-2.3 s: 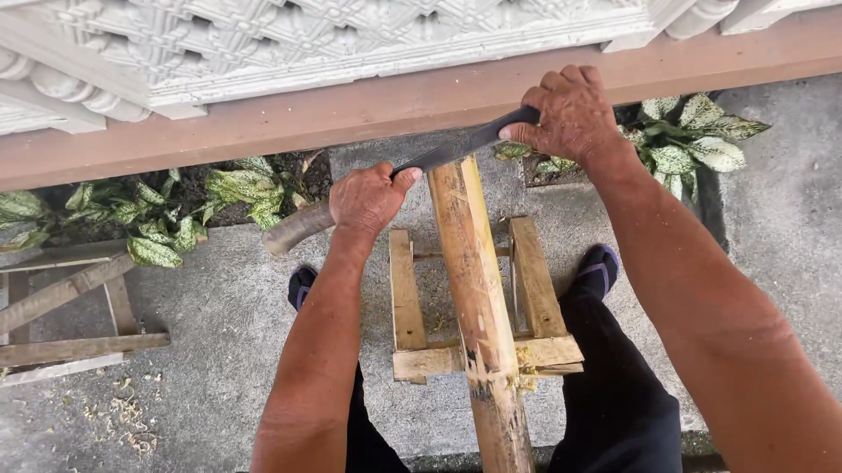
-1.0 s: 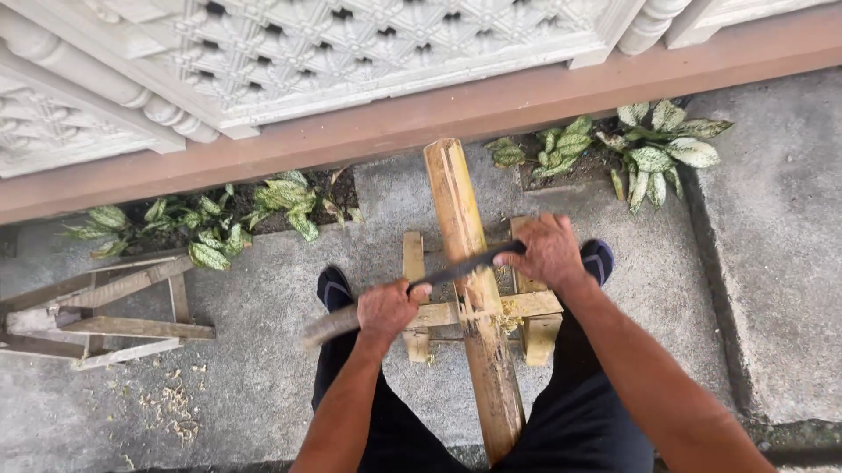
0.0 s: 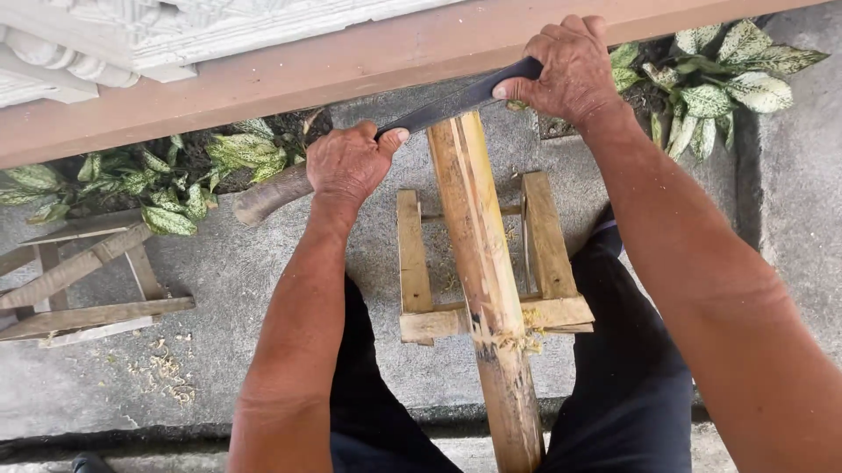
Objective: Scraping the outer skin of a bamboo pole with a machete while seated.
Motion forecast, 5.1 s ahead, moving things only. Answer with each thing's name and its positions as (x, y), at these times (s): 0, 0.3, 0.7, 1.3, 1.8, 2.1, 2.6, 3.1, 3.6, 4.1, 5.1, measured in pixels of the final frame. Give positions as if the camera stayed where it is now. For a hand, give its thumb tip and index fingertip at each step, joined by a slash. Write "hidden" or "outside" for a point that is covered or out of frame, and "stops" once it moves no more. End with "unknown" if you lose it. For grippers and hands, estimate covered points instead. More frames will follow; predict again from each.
machete with wooden handle: (405, 125) (420, 201) (439, 326) (405, 139) (437, 302) (411, 151) (422, 222) (444, 332) (408, 144) (405, 177) (435, 260)
left hand: (409, 133)/(376, 151) (420, 211)/(390, 226) (438, 329)/(411, 336) (400, 153)/(369, 173) (431, 311)/(401, 322) (412, 158)/(381, 186) (420, 231)/(390, 240) (440, 343)/(412, 345) (408, 159)/(372, 167) (401, 180)/(371, 202) (430, 272)/(401, 283)
right hand: (498, 107)/(534, 75) (506, 184)/(544, 168) (524, 312)/(558, 288) (490, 126)/(536, 103) (524, 292)/(562, 278) (503, 138)/(536, 111) (508, 206)/(543, 190) (527, 329)/(557, 298) (497, 128)/(530, 100) (494, 159)/(531, 141) (515, 250)/(544, 232)

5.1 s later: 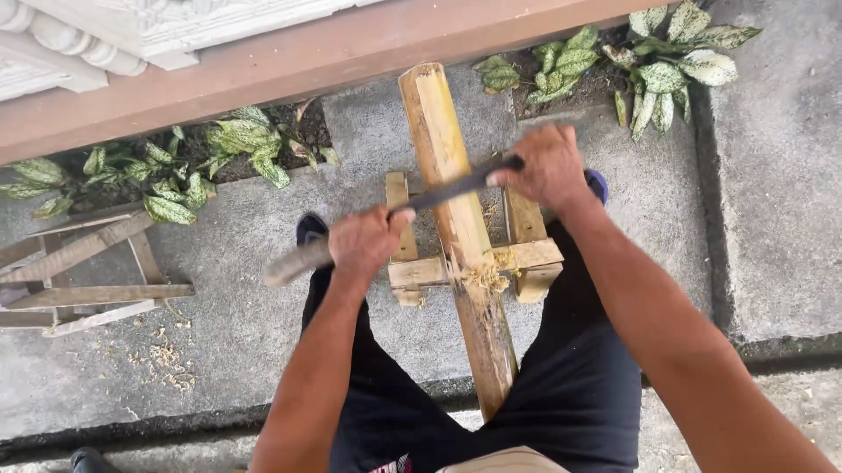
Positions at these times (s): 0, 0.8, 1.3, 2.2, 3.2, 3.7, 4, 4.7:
machete with wooden handle: (416, 204) (417, 186) (419, 178) (433, 243) (425, 247) (434, 262) (427, 242) (441, 240)
left hand: (411, 213)/(385, 230) (413, 202)/(389, 216) (416, 189)/(388, 208) (431, 252)/(404, 258) (424, 254)/(397, 267) (426, 270)/(401, 269) (423, 250)/(397, 264) (441, 248)/(411, 269)
right hand: (488, 187)/(514, 173) (491, 181)/(516, 167) (494, 162)/(520, 143) (507, 231)/(532, 205) (501, 233)/(529, 215) (508, 238)/(536, 219) (498, 222)/(526, 200) (513, 227)/(532, 212)

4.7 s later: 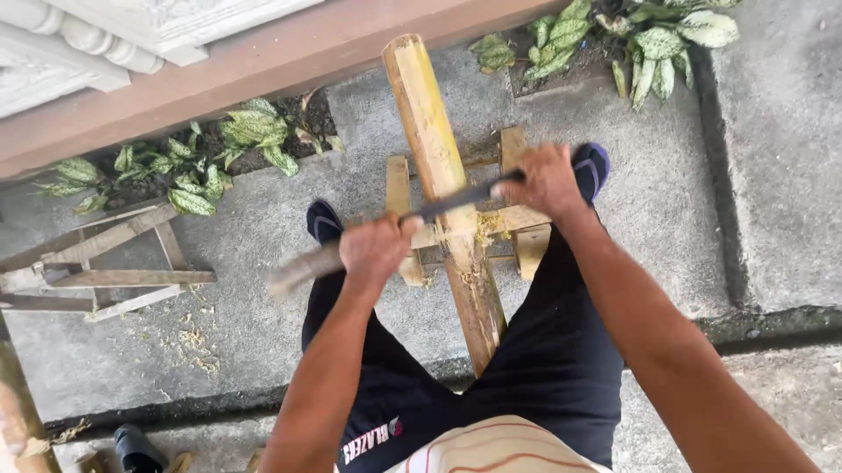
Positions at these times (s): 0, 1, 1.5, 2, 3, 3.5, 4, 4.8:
machete with wooden handle: (421, 214) (416, 200) (420, 269) (377, 141) (379, 129) (391, 240) (377, 97) (394, 180)
left hand: (419, 220)/(394, 243) (412, 206)/(389, 219) (418, 277)/(398, 282) (375, 150)/(359, 167) (380, 136)/(362, 157) (390, 248)/(369, 255) (379, 104)/(355, 133) (395, 190)/(373, 206)
right hand: (492, 200)/(512, 185) (487, 190)/(516, 171) (492, 253)/(513, 225) (448, 118)/(475, 95) (446, 98)/(486, 83) (461, 221)/(483, 200) (451, 76)/(484, 60) (461, 164)/(492, 143)

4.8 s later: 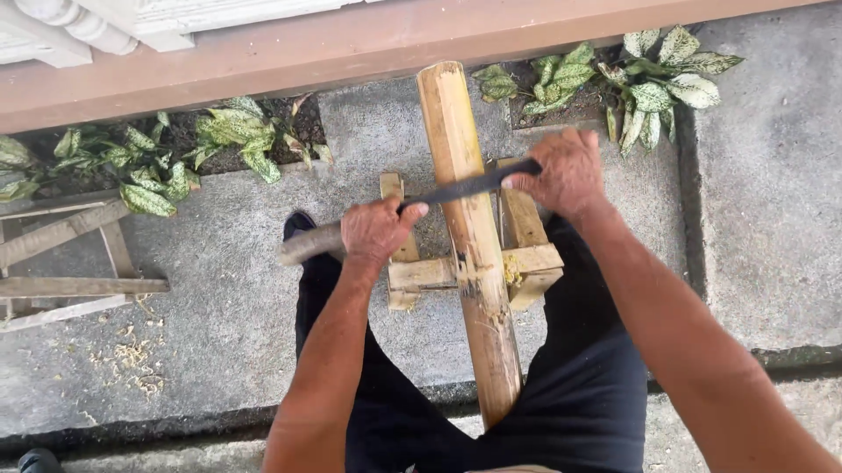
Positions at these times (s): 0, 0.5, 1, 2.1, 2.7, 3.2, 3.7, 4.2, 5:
machete with wooden handle: (426, 198) (421, 199) (419, 181) (412, 255) (391, 96) (389, 97) (425, 265) (422, 259) (412, 234)
left hand: (427, 209)/(397, 222) (419, 205)/(395, 222) (421, 187)/(394, 201) (408, 263)/(381, 276) (393, 101)/(359, 123) (389, 105)/(361, 132) (425, 264)/(399, 275) (424, 256)/(395, 266) (414, 252)/(390, 260)
right hand: (501, 189)/(531, 170) (500, 184)/(531, 170) (497, 162)/(528, 152) (488, 233)/(511, 214) (471, 77)/(501, 58) (471, 79)/(495, 63) (503, 252)/(530, 235) (502, 241)/(525, 219) (487, 221)/(507, 198)

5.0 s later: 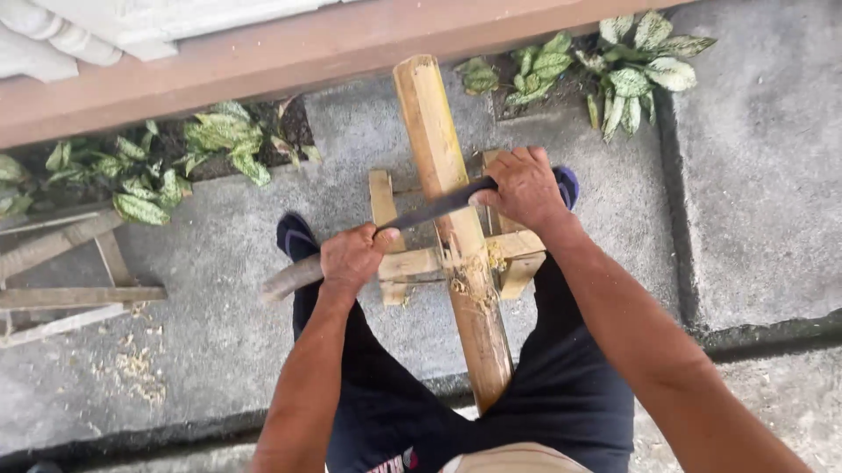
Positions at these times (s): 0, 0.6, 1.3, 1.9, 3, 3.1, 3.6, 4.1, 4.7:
machete with wooden handle: (400, 222) (398, 241) (415, 252) (433, 256) (418, 267) (408, 238) (406, 199) (378, 117) (395, 159)
left hand: (403, 240)/(380, 249) (399, 251)/(377, 257) (411, 261)/(390, 268) (433, 263)/(405, 263) (414, 266)/(396, 262) (410, 258)/(391, 257) (406, 205)/(384, 223) (379, 123)/(353, 149) (394, 160)/(365, 188)
right hand: (475, 206)/(495, 183) (473, 220)/(493, 199) (494, 232)/(517, 215) (512, 247)/(524, 232) (498, 244)/(516, 221) (492, 230)/(513, 210) (486, 182)/(511, 162) (454, 91)/(486, 72) (470, 140)/(501, 128)

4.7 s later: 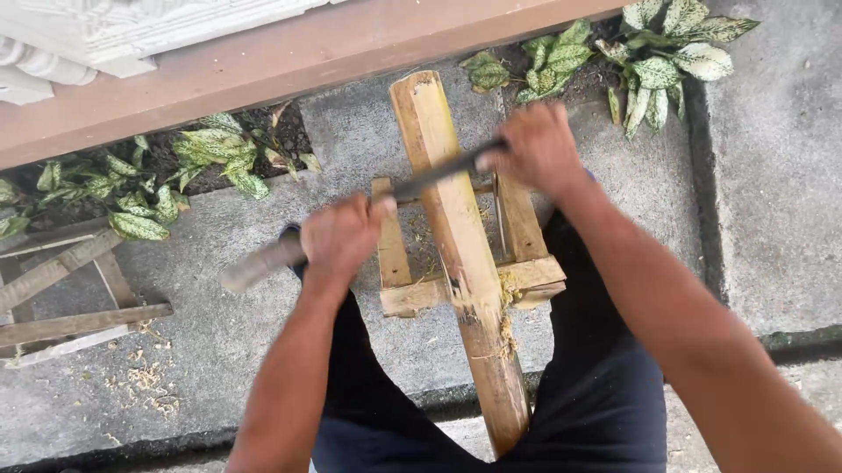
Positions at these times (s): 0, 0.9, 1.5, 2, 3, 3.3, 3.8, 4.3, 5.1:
machete with wooden handle: (395, 194) (426, 297) (406, 221) (432, 319) (462, 278) (467, 280) (473, 282) (468, 282) (362, 114)
left hand: (393, 199)/(364, 226) (422, 308)/(397, 317) (408, 241)/(378, 258) (428, 325)/(402, 333) (456, 290)/(436, 311) (461, 289)/(444, 309) (467, 300)/(451, 308) (461, 290)/(444, 296) (361, 123)/(337, 141)
right hand: (476, 171)/(509, 155) (510, 282)/(528, 251) (489, 203)/(509, 178) (514, 296)/(531, 264) (480, 392)/(529, 355) (486, 385)/(518, 348) (497, 404)/(498, 362) (549, 243)/(554, 199) (451, 83)/(479, 52)

